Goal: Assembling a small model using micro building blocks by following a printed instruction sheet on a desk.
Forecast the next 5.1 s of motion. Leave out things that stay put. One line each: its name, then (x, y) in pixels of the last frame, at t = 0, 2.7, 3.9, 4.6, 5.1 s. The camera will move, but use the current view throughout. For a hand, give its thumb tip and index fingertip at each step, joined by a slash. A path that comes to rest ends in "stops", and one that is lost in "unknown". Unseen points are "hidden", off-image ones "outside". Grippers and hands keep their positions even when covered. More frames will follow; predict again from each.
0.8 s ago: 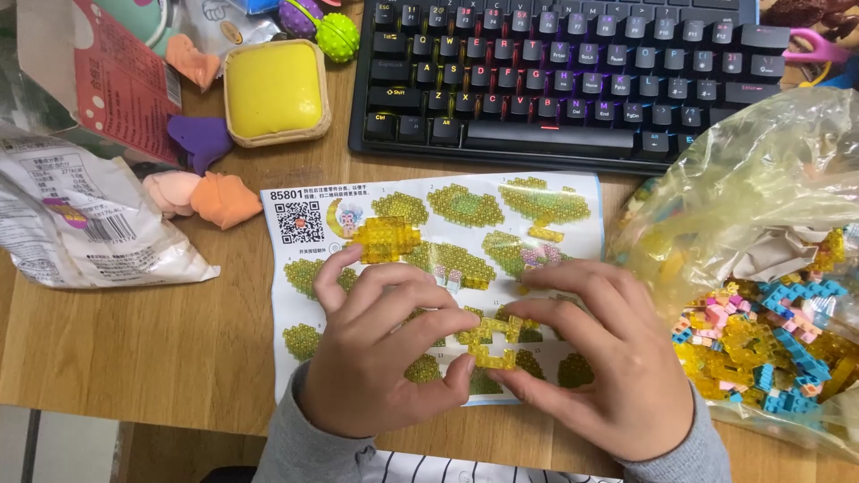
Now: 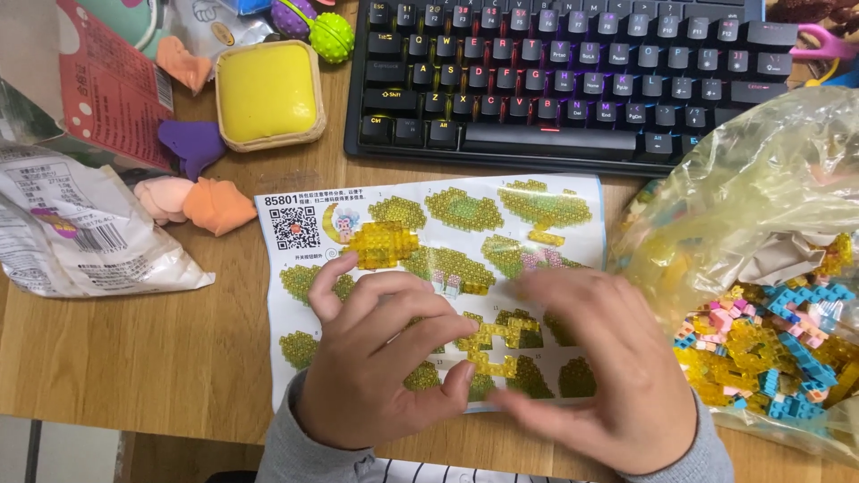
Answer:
translucent yellowish plastic bag of blocks: (758, 262) (758, 262) outside (835, 291) outside
left hand: (469, 353)/(465, 339) (476, 382)/(466, 379) (750, 418)/(816, 361) (685, 348)/(680, 322) (740, 351)/(804, 326)
right hand: (488, 397)/(510, 292) (767, 359)/(794, 329) (718, 368)/(726, 305) outside outside

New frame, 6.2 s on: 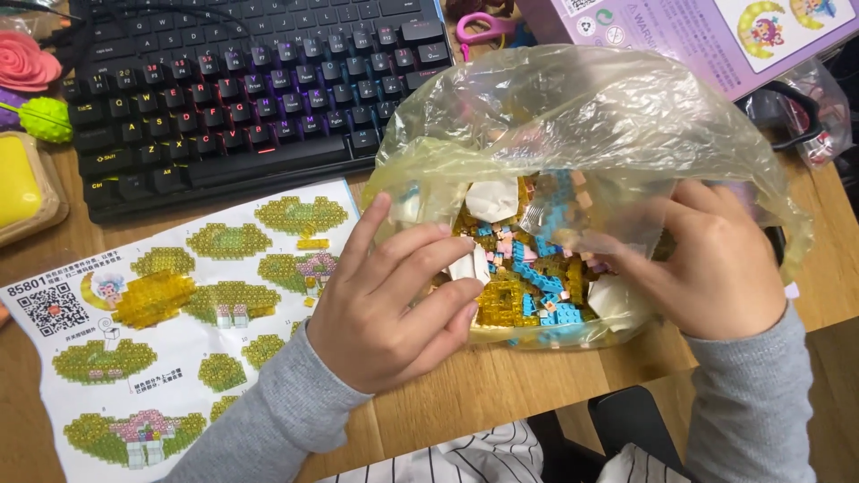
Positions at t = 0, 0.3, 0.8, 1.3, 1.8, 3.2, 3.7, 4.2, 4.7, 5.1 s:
translucent yellowish plastic bag of blocks: (584, 195) (589, 195) (570, 199) (572, 197) (570, 208) (572, 223) (585, 226) (587, 218) (583, 213) (580, 207)
large flat yellow block plate: hidden (598, 224) (552, 261) (587, 179) stops
small clear plastic pouch: (591, 215) (512, 226) (482, 179) (474, 174) (477, 175) (495, 176) (505, 181) (508, 176) (513, 175) (535, 227)
left hand: (471, 293)/(468, 293) (466, 288)/(462, 289) (457, 275)/(451, 226) (446, 267)/(447, 214) (448, 268)/(452, 217) (447, 271)/(449, 219) (458, 291)/(461, 227) (459, 292)/(466, 228) (464, 293)/(479, 240) (473, 300)/(500, 260)
right hand: (595, 251)/(628, 230) (600, 231)/(622, 224) (601, 261)/(590, 270) (641, 205)/(652, 185) (569, 315)/(594, 283) (583, 376)/(590, 370) (591, 385)/(614, 270) (618, 326)/(590, 301) (553, 321)/(548, 267) (552, 366)/(521, 367)

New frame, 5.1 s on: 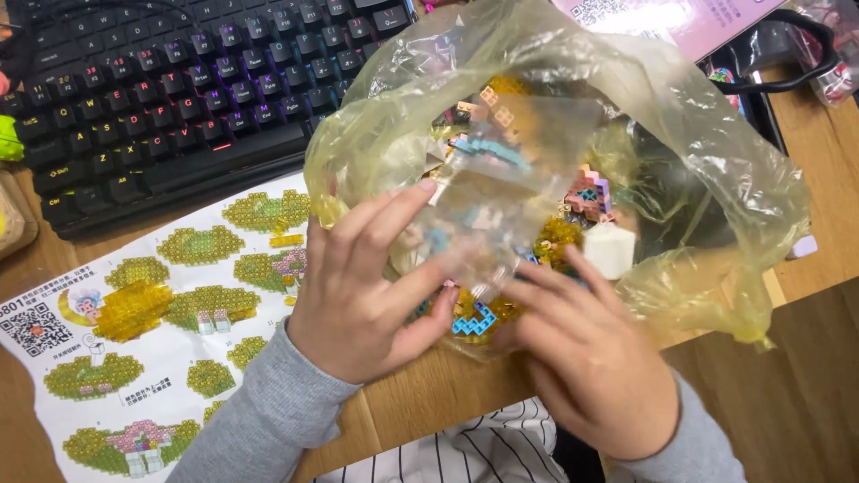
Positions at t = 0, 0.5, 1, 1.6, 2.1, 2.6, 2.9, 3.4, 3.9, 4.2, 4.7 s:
small stepped yellow block assembly: hidden hidden hidden (530, 204) (515, 237) (496, 281) (498, 295) (462, 253) (457, 255) (461, 257) (462, 261)
small clear plastic pouch: (503, 195) (422, 143) (421, 136) (418, 136) (415, 132) (465, 183) stops
left hand: (449, 278)/(470, 234) (444, 269)/(417, 179) (441, 266)/(414, 178) (441, 266)/(411, 178) (445, 265)/(410, 178) (463, 275)/(462, 264) (458, 278)/(472, 285) (430, 287)/(432, 264) (426, 296)/(432, 268) (428, 303)/(435, 274) (426, 311)/(433, 277)
right hand: (536, 340)/(504, 344) (577, 258)/(556, 237) (585, 218)/(601, 147) (533, 234)/(557, 175) (522, 243)/(543, 218) (488, 304)/(522, 267) (488, 325)/(523, 269) (483, 283)/(502, 243) (492, 264)/(499, 245) (498, 265)/(505, 247) (500, 268)/(504, 251)

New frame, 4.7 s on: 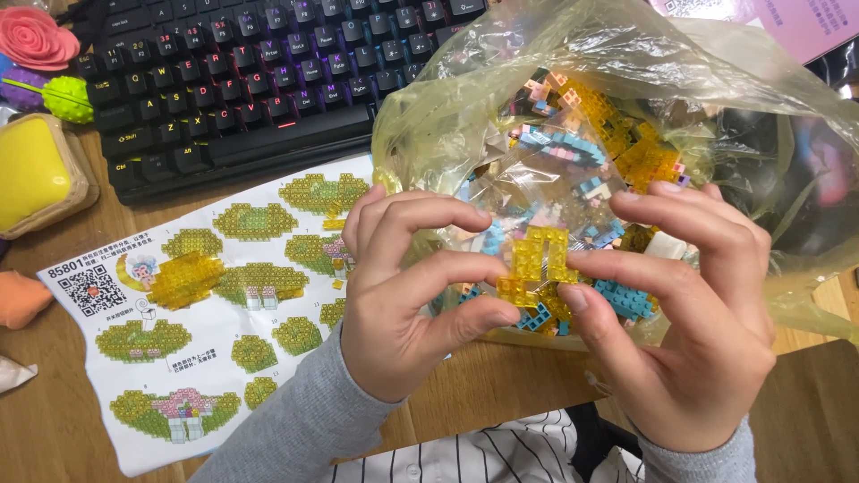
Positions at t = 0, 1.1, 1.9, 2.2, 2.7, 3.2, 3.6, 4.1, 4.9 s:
translucent yellowish plastic bag of blocks: (615, 168) (615, 168) (615, 168) (615, 168) (615, 168) (615, 168) (615, 168) (609, 175) (602, 184)
small stepped yellow block assembly: (538, 266) (538, 272) (537, 272) (537, 270) (535, 276) (531, 287) (567, 271) hidden hidden
small clear plastic pouch: (540, 181) (540, 181) (540, 181) (540, 181) (540, 181) (540, 181) (540, 181) (509, 195) (476, 200)
left hand: (505, 317)/(503, 279) (512, 329)/(505, 288) (511, 332)/(504, 289) (512, 335)/(504, 289) (495, 312)/(504, 273) (488, 306)/(504, 269) (497, 316)/(514, 276) (528, 293)/(519, 252) (516, 278)/(480, 188)
right hand: (576, 276)/(581, 259) (573, 284)/(581, 266) (574, 283)/(581, 266) (572, 279)/(579, 262) (565, 298)/(579, 288) (547, 313)/(569, 307) (607, 282)/(630, 274) (614, 266)/(619, 251) (615, 180)/(649, 236)

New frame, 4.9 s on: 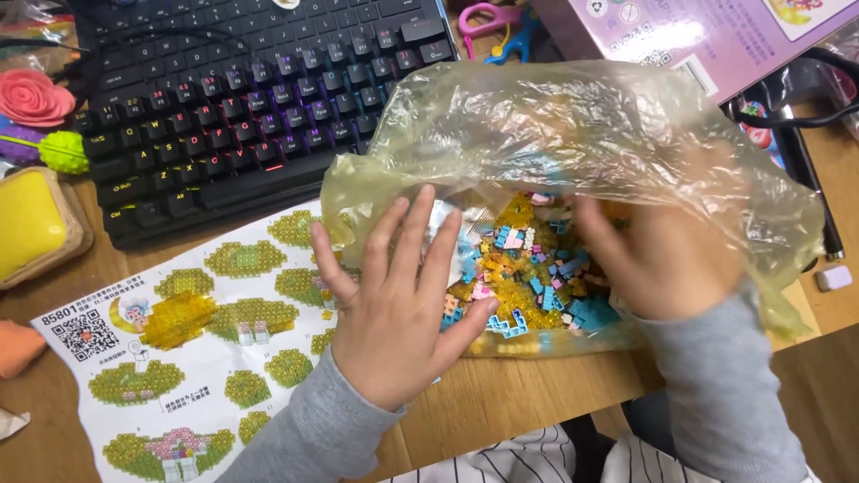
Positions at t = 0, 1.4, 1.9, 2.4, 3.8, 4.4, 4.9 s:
small clear plastic pouch: (454, 225) (433, 232) (449, 228) (449, 226) (450, 231) stops
yellow block chunk: hidden (538, 229) (558, 213) (558, 213) hidden hidden hidden
left hand: (495, 296)/(456, 214) (443, 256)/(423, 200) (466, 273)/(455, 212) (438, 277)/(457, 235) (515, 355)/(518, 274) (522, 342)/(508, 276) (513, 326)/(513, 309)
right hand: (582, 200)/(618, 250) (582, 226)/(561, 240) (543, 265)/(531, 245) (536, 267)/(533, 249) (632, 257)/(623, 257) (579, 286)/(582, 256) (558, 298)/(563, 244)

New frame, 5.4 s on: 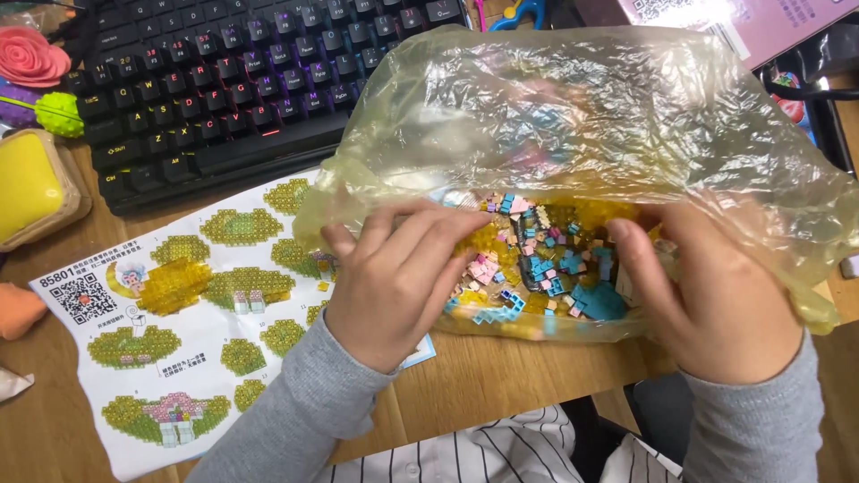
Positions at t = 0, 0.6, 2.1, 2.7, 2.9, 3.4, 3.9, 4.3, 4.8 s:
translucent yellowish plastic bag of blocks: (577, 181) (532, 176) (533, 183) (515, 194) (516, 189) (519, 185) (484, 185) (511, 193) (524, 202)
crumpled white paper scrap: hidden hidden hidden hidden hidden (411, 203) (429, 192) (441, 186) (511, 241)
left hand: (464, 247)/(481, 219) (481, 245)/(487, 235) (393, 291)/(390, 301) (372, 313)/(390, 306) (381, 312)/(390, 306) (377, 307)/(394, 304) (374, 311)/(388, 312) (374, 310)/(387, 314) (376, 328)/(399, 316)
right hand: (622, 236)/(633, 231) (561, 254)/(587, 221) (611, 175)/(612, 176) (395, 263)/(418, 221) (421, 238)/(438, 213) (523, 219)/(536, 203) (427, 148)/(397, 20) (443, 179)/(423, 142) (538, 247)/(534, 251)

